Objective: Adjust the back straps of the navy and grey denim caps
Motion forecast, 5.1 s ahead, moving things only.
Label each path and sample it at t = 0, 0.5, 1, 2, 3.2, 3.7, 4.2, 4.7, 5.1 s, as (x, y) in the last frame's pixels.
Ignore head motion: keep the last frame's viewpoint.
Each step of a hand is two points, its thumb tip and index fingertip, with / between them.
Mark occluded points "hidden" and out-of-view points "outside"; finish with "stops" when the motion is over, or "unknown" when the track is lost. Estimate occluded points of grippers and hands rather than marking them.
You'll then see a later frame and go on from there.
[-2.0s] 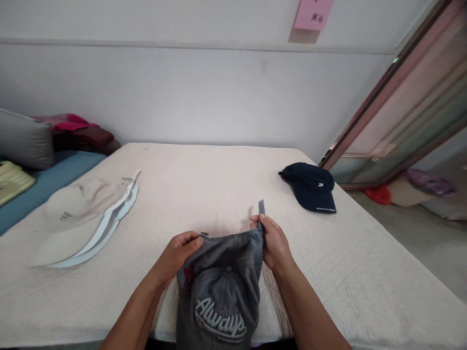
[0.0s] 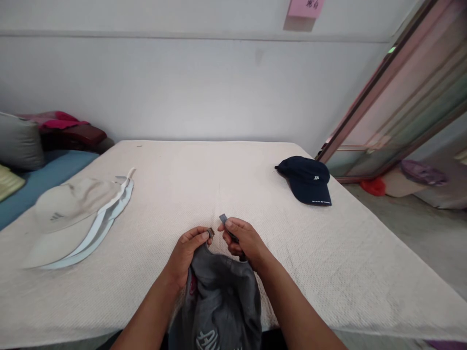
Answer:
grey denim cap with "Always" lettering: (218, 301) (218, 303) (218, 306) (217, 308) (218, 311) stops
left hand: (211, 233)/(210, 233) (211, 236)/(213, 235) (212, 240)/(213, 242) (215, 243)/(214, 242) (217, 248)/(217, 250) (219, 250)/(220, 251) (218, 248)/(218, 248) (223, 250)/(216, 250) (225, 251)/(219, 252)
right hand: (227, 220)/(221, 229) (219, 235)/(214, 247) (218, 233)/(217, 251) (216, 248)/(212, 240) (223, 246)/(222, 247) (223, 232)/(225, 234) (222, 238)/(225, 236) (222, 246)/(222, 245) (224, 247)/(223, 247)

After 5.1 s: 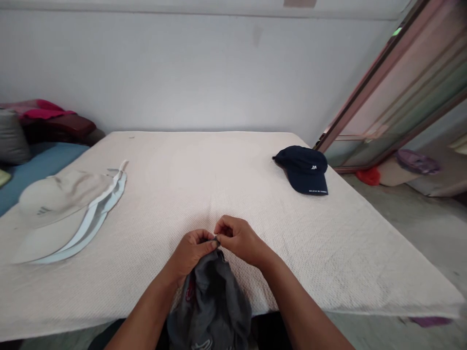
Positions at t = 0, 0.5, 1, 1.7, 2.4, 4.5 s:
left hand: (220, 241)/(214, 242) (219, 241)/(213, 242) (219, 241)/(214, 244) (216, 246)/(212, 246) (210, 240)/(205, 244) (202, 240)/(196, 246)
right hand: (220, 238)/(219, 238) (222, 241)/(218, 238) (221, 241)/(216, 239) (220, 250)/(214, 243) (216, 244)/(209, 236) (215, 240)/(212, 233)

